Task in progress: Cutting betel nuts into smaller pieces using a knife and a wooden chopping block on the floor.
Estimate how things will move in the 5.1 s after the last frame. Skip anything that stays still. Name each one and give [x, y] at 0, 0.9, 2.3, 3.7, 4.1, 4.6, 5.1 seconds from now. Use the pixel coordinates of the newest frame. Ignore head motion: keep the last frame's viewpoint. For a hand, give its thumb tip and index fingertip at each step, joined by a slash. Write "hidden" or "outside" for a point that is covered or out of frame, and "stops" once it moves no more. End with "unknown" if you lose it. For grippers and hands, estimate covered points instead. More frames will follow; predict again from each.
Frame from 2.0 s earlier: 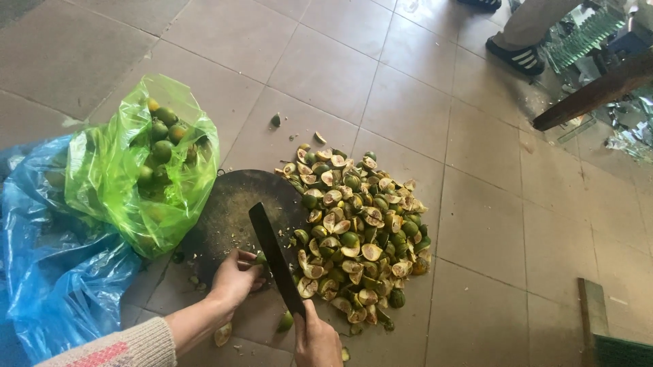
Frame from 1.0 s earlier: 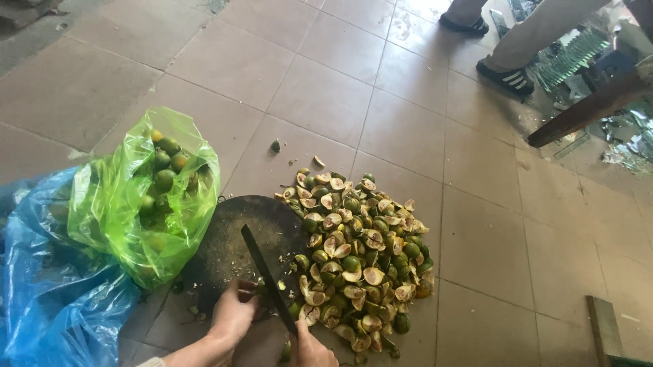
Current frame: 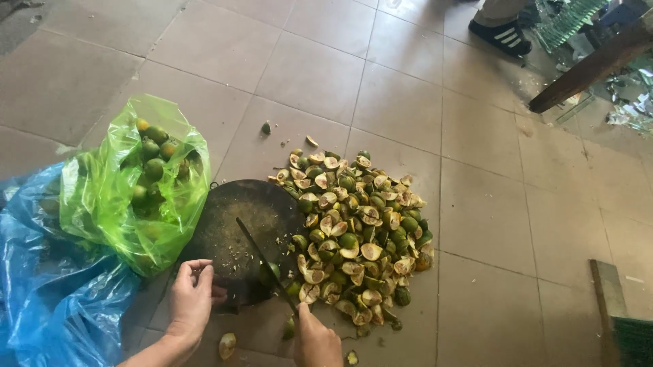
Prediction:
large black knife: [268, 267] [270, 248] [285, 270] [291, 272] [287, 276] [260, 263] [260, 257]
green betel nut: [268, 273] [259, 261] [241, 280] [259, 275] [261, 275] [252, 271] [239, 260]
left hand: [209, 268]/[211, 266] [202, 278]/[209, 272] [246, 282]/[249, 277] [248, 280]/[254, 265] [250, 269]/[256, 268] [238, 286]/[235, 274] [221, 271]/[223, 264]
right hand: [302, 327]/[300, 320] [299, 310]/[300, 300] [311, 318]/[314, 309] [310, 322]/[318, 308] [318, 335]/[318, 321] [298, 326]/[293, 304] [293, 317]/[293, 305]

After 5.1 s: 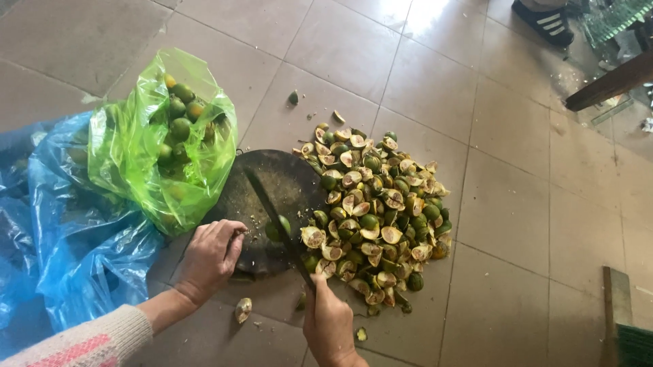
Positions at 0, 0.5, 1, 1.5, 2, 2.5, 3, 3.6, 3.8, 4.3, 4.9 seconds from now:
large black knife: [281, 228] [276, 246] [278, 238] [286, 246] [302, 249] [351, 259] [272, 286] [327, 267] [278, 287] [327, 261] [343, 255]
green betel nut: [278, 228] [284, 248] [289, 251] [287, 257] [289, 261] [310, 279] [310, 279] [310, 279] [310, 279] hidden hidden
round dark green betel nut: hidden hidden hidden hidden hidden hidden [239, 186] [266, 213] [236, 210] [248, 222] [291, 225]
left hand: [242, 237]/[243, 231] [259, 257]/[254, 237] [252, 247]/[249, 233] [275, 269]/[276, 239] [268, 272]/[270, 256] [298, 240]/[313, 241] [242, 197]/[236, 189] [269, 222]/[264, 216] [239, 219]/[235, 215] [249, 229]/[247, 225] [290, 233]/[289, 229]
right hand: [309, 290]/[310, 278] [312, 317]/[309, 287] [318, 314]/[312, 283] [304, 306]/[309, 293] [316, 306]/[315, 304] [349, 313]/[369, 306] [298, 339]/[303, 333] [341, 325]/[347, 314] [301, 341]/[306, 340] [340, 320]/[345, 305] [354, 310]/[356, 306]

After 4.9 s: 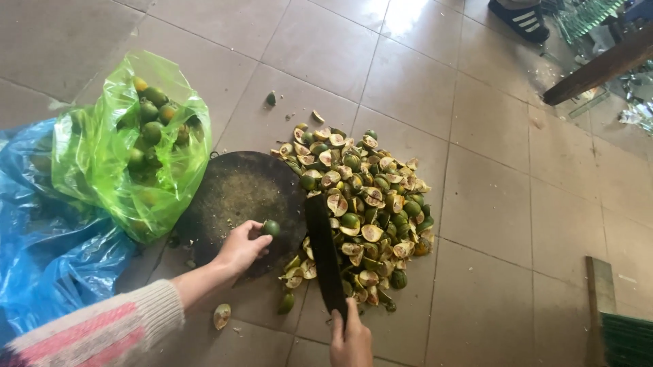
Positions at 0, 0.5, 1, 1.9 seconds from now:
large black knife: [325, 257] [294, 237] [281, 215] [285, 232]
left hand: [269, 237]/[269, 232] [269, 241]/[264, 239] [260, 248]/[256, 252] [242, 239]/[242, 240]
right hand: [337, 313]/[339, 309] [310, 293]/[313, 287] [301, 273]/[303, 276] [317, 298]/[314, 272]

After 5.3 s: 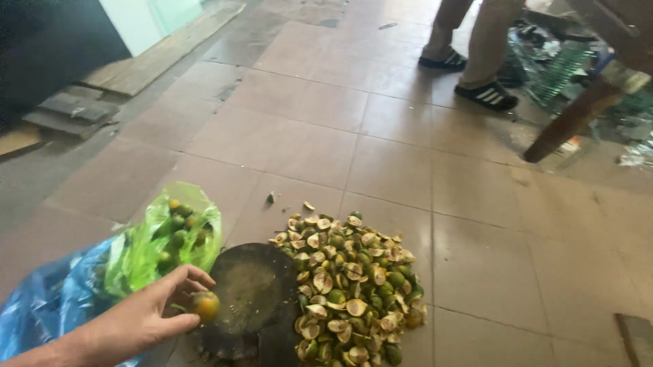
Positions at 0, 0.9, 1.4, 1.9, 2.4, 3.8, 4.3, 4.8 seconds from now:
large black knife: hidden hidden [273, 302] [267, 295] [263, 292] [254, 291] [255, 290] [270, 300]
yellow-green betel nut: [205, 306] [259, 308] [257, 302] [255, 308] [256, 305] [251, 301] [249, 294] [261, 304]
left hand: [198, 313]/[212, 290] [260, 314]/[256, 305] [256, 305]/[251, 300] [258, 308]/[252, 305] [255, 311]/[251, 307] [228, 304]/[225, 302] [190, 292]/[193, 286] [196, 307]/[201, 298]

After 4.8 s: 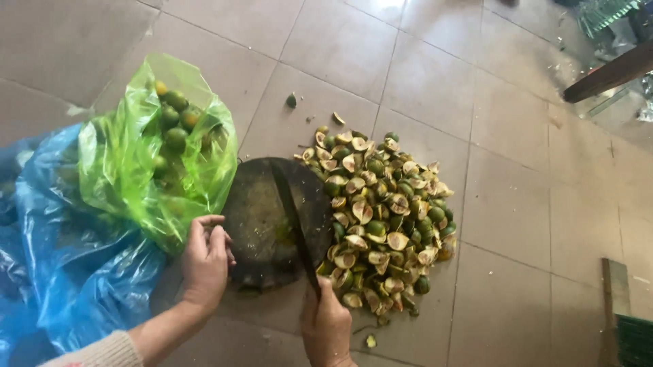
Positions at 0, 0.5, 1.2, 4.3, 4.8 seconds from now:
large black knife: [297, 229] [280, 248] [283, 244] hidden hidden
yellow-green betel nut: [287, 233] [282, 253] [286, 248] [182, 206] [220, 181]
left hand: [217, 236]/[220, 225] [278, 261]/[266, 235] [282, 259]/[269, 235] [179, 212]/[199, 196] [224, 189]/[232, 165]
right hand: [310, 297]/[310, 283] [300, 315]/[306, 288] [302, 308]/[307, 284] unknown

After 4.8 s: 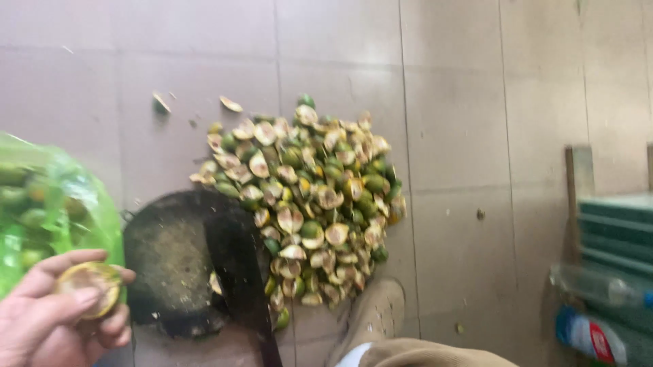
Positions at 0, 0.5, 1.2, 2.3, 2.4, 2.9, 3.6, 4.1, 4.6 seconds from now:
large black knife: hidden [247, 282] [243, 270] [253, 272] [257, 272] [260, 246] [253, 246] [213, 238] [227, 249]
yellow-green betel nut: [89, 290] outside [161, 323] [185, 271] [193, 274] [211, 263] [221, 251] [216, 258] [223, 250]
left hand: [97, 299]/[99, 257] outside [164, 315]/[167, 311] [186, 278]/[188, 265] [196, 277]/[197, 270] [225, 275]/[213, 271] [216, 261]/[219, 266] [198, 276]/[201, 275] [170, 289]/[176, 285]

